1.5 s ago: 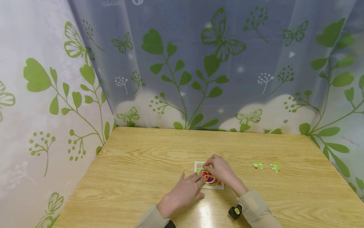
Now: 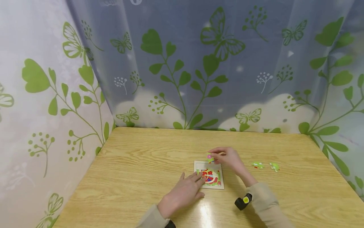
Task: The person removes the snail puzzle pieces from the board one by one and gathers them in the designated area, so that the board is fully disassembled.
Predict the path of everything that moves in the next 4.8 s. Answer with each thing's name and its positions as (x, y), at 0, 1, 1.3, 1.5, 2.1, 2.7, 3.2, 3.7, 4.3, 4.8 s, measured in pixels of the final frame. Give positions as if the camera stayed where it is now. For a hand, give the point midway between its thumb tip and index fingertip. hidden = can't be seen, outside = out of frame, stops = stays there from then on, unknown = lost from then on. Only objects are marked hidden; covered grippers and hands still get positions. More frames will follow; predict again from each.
green puzzle piece with pink flower: (211, 158) (238, 158) (241, 161) stops
right hand: (209, 152) (234, 150) (237, 154) (236, 156) (236, 159) (237, 150) (227, 152) (219, 158) (215, 164) (215, 165)

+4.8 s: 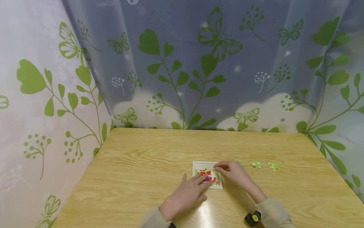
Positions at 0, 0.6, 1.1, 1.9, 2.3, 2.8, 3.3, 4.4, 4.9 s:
white, green and red puzzle piece: (214, 174) (214, 172) (214, 169) (237, 165) (257, 166) (272, 177) (276, 177) stops
right hand: (214, 165) (213, 167) (214, 164) (236, 159) (256, 159) (269, 170) (272, 172) (260, 158) (244, 153)

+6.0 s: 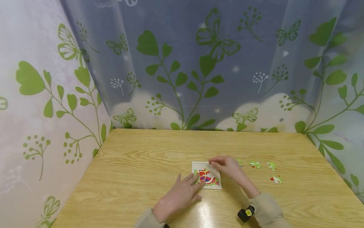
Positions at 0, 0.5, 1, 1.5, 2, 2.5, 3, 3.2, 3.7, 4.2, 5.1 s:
striped snail shell puzzle piece: (206, 174) (206, 174) (206, 174) (205, 173) (205, 172) (208, 168) (220, 165) (229, 164) (254, 167) (259, 176) (258, 177)
right hand: (209, 159) (204, 163) (204, 162) (203, 165) (204, 166) (207, 161) (219, 158) (227, 157) (250, 159) (255, 168) (251, 162)

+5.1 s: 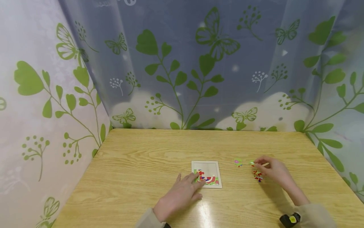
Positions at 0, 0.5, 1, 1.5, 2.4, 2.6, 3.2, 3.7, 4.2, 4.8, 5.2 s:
green-edged puzzle piece with red patch: (198, 172) (198, 172) (198, 172) (198, 172) (198, 172) (198, 173) (198, 172) (207, 164) (220, 164) (238, 165) (239, 172)
right hand: (250, 161) (239, 156) (222, 156) (208, 159) (198, 163) (198, 163) (199, 168) (206, 159) (218, 159) (236, 161) (237, 167)

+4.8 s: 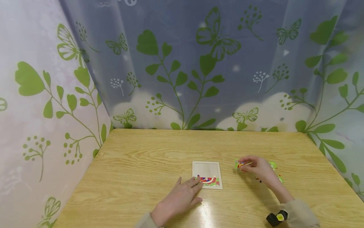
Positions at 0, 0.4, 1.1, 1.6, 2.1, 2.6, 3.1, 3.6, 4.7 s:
green-edged puzzle piece with red patch: (239, 166) (240, 172) stops
right hand: (236, 162) (237, 167) (237, 166) (239, 159) (229, 159) (216, 166) (213, 169) (212, 170) (217, 170)

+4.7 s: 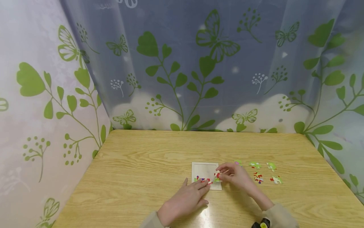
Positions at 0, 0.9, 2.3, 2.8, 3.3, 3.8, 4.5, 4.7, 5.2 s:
red and green corner puzzle piece: (218, 176) (250, 174) (281, 192) stops
left hand: (208, 189) (208, 189) (208, 189) (209, 188) (209, 188) (209, 188) (200, 187) stops
right hand: (216, 170) (246, 168) (275, 185) (275, 179) (267, 168) (251, 163) (222, 166) (215, 167) (208, 171)

